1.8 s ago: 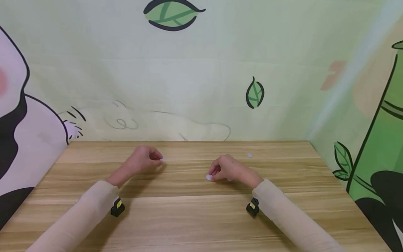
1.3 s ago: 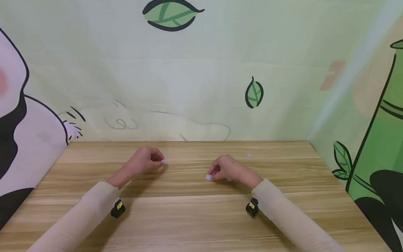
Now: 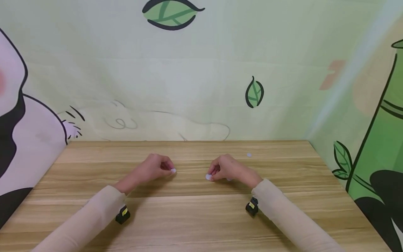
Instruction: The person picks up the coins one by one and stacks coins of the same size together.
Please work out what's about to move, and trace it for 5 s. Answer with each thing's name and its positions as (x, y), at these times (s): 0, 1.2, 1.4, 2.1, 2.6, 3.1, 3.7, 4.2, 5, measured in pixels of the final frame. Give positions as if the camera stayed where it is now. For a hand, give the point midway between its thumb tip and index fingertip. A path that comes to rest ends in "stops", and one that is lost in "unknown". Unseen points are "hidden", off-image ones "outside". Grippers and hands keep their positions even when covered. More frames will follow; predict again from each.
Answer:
small silver coin: (174, 170) (182, 177) stops
left hand: (174, 168) (182, 174) stops
right hand: (207, 174) (208, 174) (207, 174) (207, 174) (207, 174) (211, 169) (234, 151) (245, 150) (243, 153)

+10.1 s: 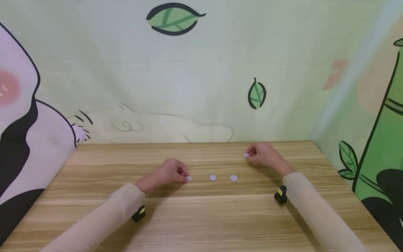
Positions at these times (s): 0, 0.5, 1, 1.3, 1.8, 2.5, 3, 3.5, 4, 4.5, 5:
small silver coin: (246, 155) (241, 156) (238, 158) (235, 159) (228, 162) (212, 168) (200, 173) (192, 176) (192, 177) (191, 177) hidden
right hand: (241, 154) (237, 155) (235, 157) (232, 157) (226, 160) (210, 166) (199, 171) (192, 172) (192, 173) (189, 174) unknown

